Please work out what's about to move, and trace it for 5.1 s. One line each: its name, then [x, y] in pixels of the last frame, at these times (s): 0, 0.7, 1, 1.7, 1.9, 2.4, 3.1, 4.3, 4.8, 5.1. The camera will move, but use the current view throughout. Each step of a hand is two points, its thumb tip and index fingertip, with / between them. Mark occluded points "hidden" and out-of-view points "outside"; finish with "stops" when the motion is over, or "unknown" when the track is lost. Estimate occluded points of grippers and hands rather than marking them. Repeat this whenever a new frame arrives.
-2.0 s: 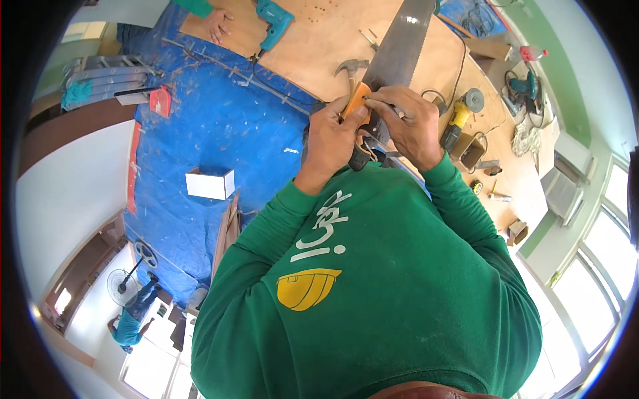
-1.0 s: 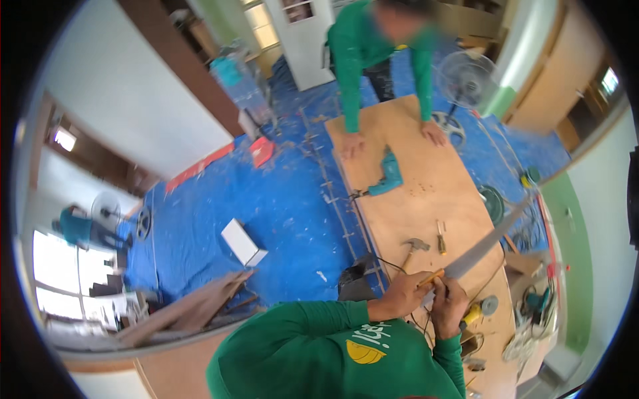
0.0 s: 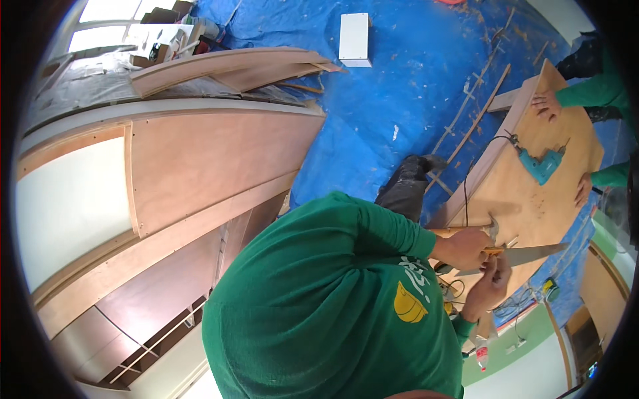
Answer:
hand saw with orange and black handle: [514, 256] [501, 296] [504, 305] [509, 295] [512, 280] [523, 286] [503, 271] [512, 236] [492, 285] [481, 287]
screwdriver with black and yellow handle: [506, 244] [506, 244] [506, 244] [506, 244] [506, 244] [506, 244] [506, 244] [495, 285] [476, 317] [474, 328]
left hand: [483, 258]/[486, 254] [490, 277]/[486, 275] [488, 282]/[481, 282] [490, 279]/[482, 270] [491, 268]/[485, 262] [495, 276]/[487, 271] [486, 257]/[490, 250] [501, 226]/[501, 218] [480, 273]/[484, 263] [474, 274]/[479, 264]
right hand: [497, 262]/[500, 259] [496, 302]/[499, 292] [491, 310]/[496, 301] [496, 301]/[502, 289] [500, 289]/[503, 276] [505, 295]/[507, 283] [467, 309]/[464, 299] [480, 290]/[489, 288] [460, 321]/[471, 321] [467, 310]/[464, 309]

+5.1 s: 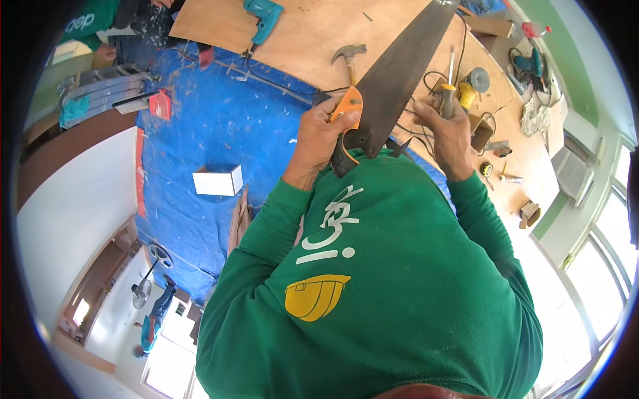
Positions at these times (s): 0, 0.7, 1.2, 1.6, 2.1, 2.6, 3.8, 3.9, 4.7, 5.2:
screwdriver with black and yellow handle: [448, 89] [429, 85] [429, 91] [399, 123] [382, 107] [376, 104] [366, 93] stops
right hand: [419, 106]/[425, 103] [399, 103]/[412, 104] [408, 106]/[421, 106] [418, 141]/[416, 124] [409, 126]/[401, 111] [406, 121]/[397, 105] [407, 109]/[388, 96] [408, 109]/[389, 96] [408, 105]/[387, 93] [394, 111]/[401, 89]

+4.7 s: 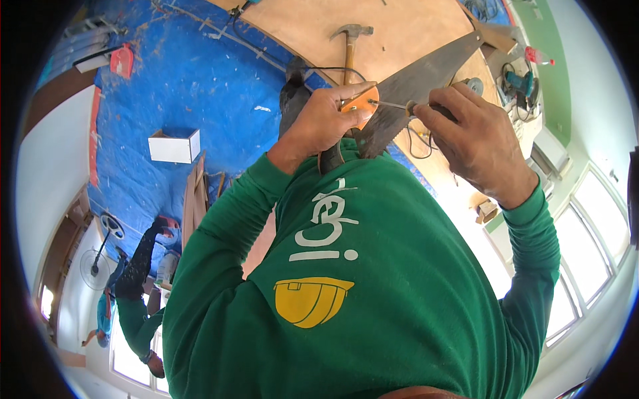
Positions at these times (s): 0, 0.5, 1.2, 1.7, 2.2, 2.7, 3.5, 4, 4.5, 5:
hand saw with orange and black handle: [401, 92] [402, 90] [400, 89] [395, 83] [395, 82] [384, 76] [380, 71] [373, 64] [370, 55] [368, 60]
screwdriver with black and yellow handle: [412, 108] [410, 113] [406, 110] [411, 112] [413, 107] [400, 105] [396, 95] [392, 88] [376, 73] [394, 94]
left hand: [369, 115]/[371, 89] [370, 117]/[372, 90] [368, 113]/[370, 101] [364, 109]/[362, 105] [365, 106]/[364, 100] [355, 104]/[353, 97] [352, 96]/[350, 88] [342, 89]/[341, 82] [334, 81]/[334, 75] [342, 92]/[340, 84]
right hand: [441, 128]/[426, 111] [425, 130]/[441, 112] [419, 140]/[428, 117] [424, 141]/[437, 115] [427, 128]/[445, 102] [416, 142]/[424, 103] [414, 117]/[428, 82] [415, 110]/[426, 81] [392, 99]/[410, 66] [412, 110]/[423, 99]

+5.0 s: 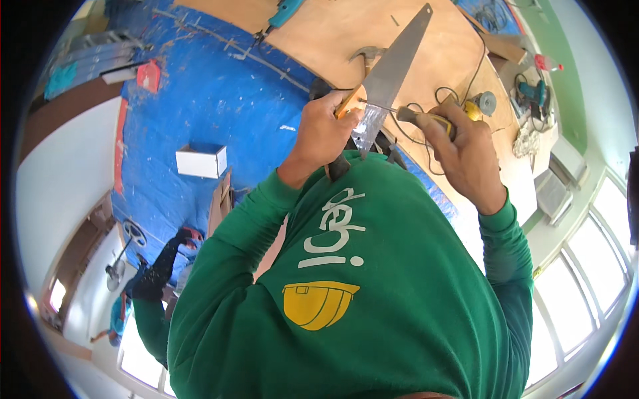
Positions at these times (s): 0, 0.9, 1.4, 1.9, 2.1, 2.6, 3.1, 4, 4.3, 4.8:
hand saw with orange and black handle: [382, 83] [360, 111] [346, 99] [342, 105] [328, 98] [310, 83] [344, 61] [386, 62] [386, 61] [365, 68]
screwdriver with black and yellow handle: [404, 114] [392, 143] [379, 133] [427, 76] [405, 68] [402, 63] [337, 99] [367, 85] [366, 83] [400, 127]
left hand: [360, 113]/[358, 106] [350, 143]/[345, 133] [338, 132]/[332, 120] [328, 140]/[326, 121] [323, 144]/[316, 121] [314, 136]/[306, 113] [338, 124]/[338, 101] [365, 113]/[365, 104] [358, 107]/[363, 100] [333, 104]/[338, 100]
right hand: [421, 128]/[432, 117] [402, 156]/[407, 142] [384, 140]/[399, 135] [421, 87]/[426, 83] [398, 71]/[405, 68] [397, 68]/[398, 63] [346, 117]/[346, 102] [364, 105]/[374, 98] [363, 101]/[373, 92] [412, 136]/[403, 117]

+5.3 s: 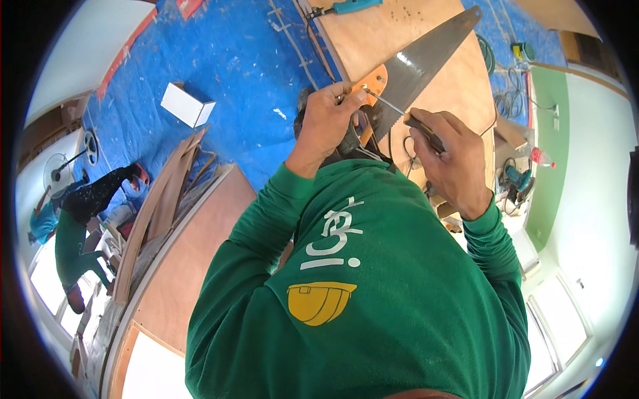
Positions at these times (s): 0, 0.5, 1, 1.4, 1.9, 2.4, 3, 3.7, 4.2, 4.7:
hand saw with orange and black handle: [404, 78] [402, 75] [395, 67] [388, 67] [343, 54] [330, 65] [368, 75] [412, 93] [417, 96] [408, 79]
screwdriver with black and yellow handle: [409, 118] [411, 120] [413, 120] [415, 120] [388, 102] [385, 104] [393, 120] [431, 139] [439, 140] [424, 127]
left hand: [364, 92]/[367, 94] [365, 93]/[366, 90] [365, 97]/[360, 90] [368, 106]/[364, 98] [339, 95]/[334, 89] [336, 89]/[332, 82] [344, 96]/[344, 89] [381, 111]/[380, 103] [387, 110]/[384, 105] [376, 100]/[375, 94]
right hand: [417, 132]/[416, 115] [421, 139]/[416, 118] [416, 133]/[426, 130] [424, 119]/[425, 115] [388, 98]/[391, 105] [386, 101]/[383, 111] [398, 125]/[398, 128] [437, 155]/[444, 150] [444, 166]/[456, 153] [435, 158]/[444, 134]

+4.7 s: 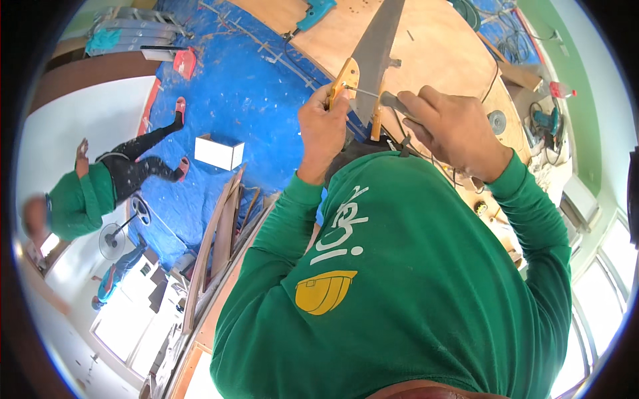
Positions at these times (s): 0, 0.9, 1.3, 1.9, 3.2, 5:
hand saw with orange and black handle: [367, 62] [363, 63] [369, 65] [375, 64] [382, 66] [357, 66]
screwdriver with black and yellow handle: [387, 99] [393, 103] [401, 109] [399, 100] [400, 109] [387, 107]
left hand: [346, 93]/[347, 89] [342, 93]/[342, 86] [349, 98]/[347, 95] [355, 90]/[349, 86] [355, 91]/[350, 86] [338, 96]/[335, 84]
right hand: [412, 123]/[409, 97] [398, 113]/[405, 99] [399, 103]/[403, 119] [401, 101]/[404, 103] [406, 120]/[408, 111] [399, 110]/[398, 101]

